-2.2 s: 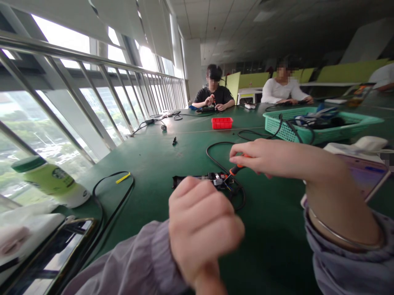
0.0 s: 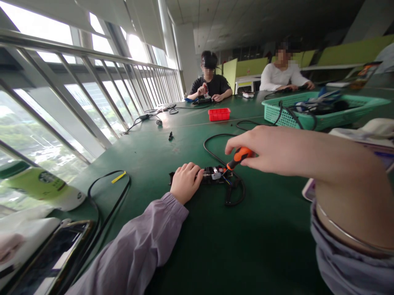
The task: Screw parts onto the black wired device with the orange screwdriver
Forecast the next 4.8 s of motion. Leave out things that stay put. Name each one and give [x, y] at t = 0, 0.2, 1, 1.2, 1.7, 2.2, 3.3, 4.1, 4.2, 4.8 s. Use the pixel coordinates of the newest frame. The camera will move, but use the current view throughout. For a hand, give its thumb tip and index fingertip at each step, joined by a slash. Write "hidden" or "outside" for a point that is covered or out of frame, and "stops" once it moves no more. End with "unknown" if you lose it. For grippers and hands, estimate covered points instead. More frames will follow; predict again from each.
orange and black screwdriver: [235, 161] [233, 165] [230, 158] [230, 158] [227, 162] [228, 164] [222, 156] [209, 155] [210, 155] [218, 150]
right hand: [240, 162]/[235, 162] [232, 163]/[244, 168] [239, 157]/[234, 163] [238, 157]/[234, 162] [233, 164]/[221, 165] [227, 164]/[220, 164] [218, 152]/[216, 147] [199, 147]/[199, 151] [198, 136]/[202, 150] [212, 126]/[215, 139]

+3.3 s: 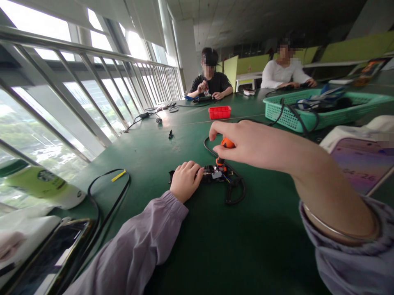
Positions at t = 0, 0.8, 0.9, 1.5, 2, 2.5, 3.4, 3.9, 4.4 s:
orange and black screwdriver: [222, 154] [209, 153] [210, 153] [218, 148] [221, 161] [225, 153] [246, 176] [250, 181] [250, 182]
left hand: [203, 169]/[200, 173] [203, 169]/[200, 174] [203, 169]/[200, 174] [203, 169]/[200, 174] [203, 169]/[200, 173] [203, 169]/[200, 174] [203, 169]/[200, 173] [203, 169]/[200, 173] [207, 176]/[205, 171]
right hand: [218, 150]/[216, 145] [198, 145]/[199, 149] [197, 133]/[201, 148] [212, 123]/[215, 137] [204, 152]/[213, 163] [222, 134]/[228, 146] [265, 168]/[252, 177] [252, 186]/[258, 175] [252, 188]/[256, 179]

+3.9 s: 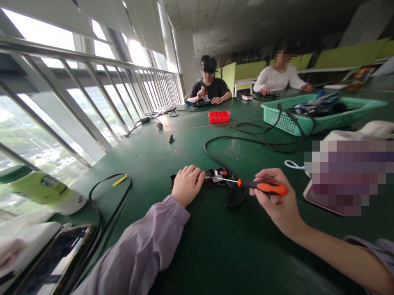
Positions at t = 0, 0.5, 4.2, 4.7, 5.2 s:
orange and black screwdriver: [251, 184] [250, 185] [246, 194] [248, 193] [249, 187]
left hand: [204, 173]/[201, 177] [208, 180]/[206, 175] unknown
right hand: [253, 189]/[258, 179] [253, 192]/[257, 182] [247, 200]/[245, 192] [249, 198]/[247, 188] [253, 194]/[256, 183]

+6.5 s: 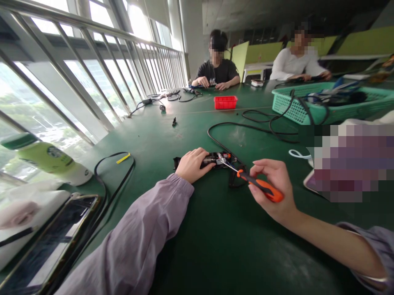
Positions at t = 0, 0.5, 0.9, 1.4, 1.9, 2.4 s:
orange and black screwdriver: [249, 179] [252, 181] [251, 172] [251, 177] [252, 171] [253, 173]

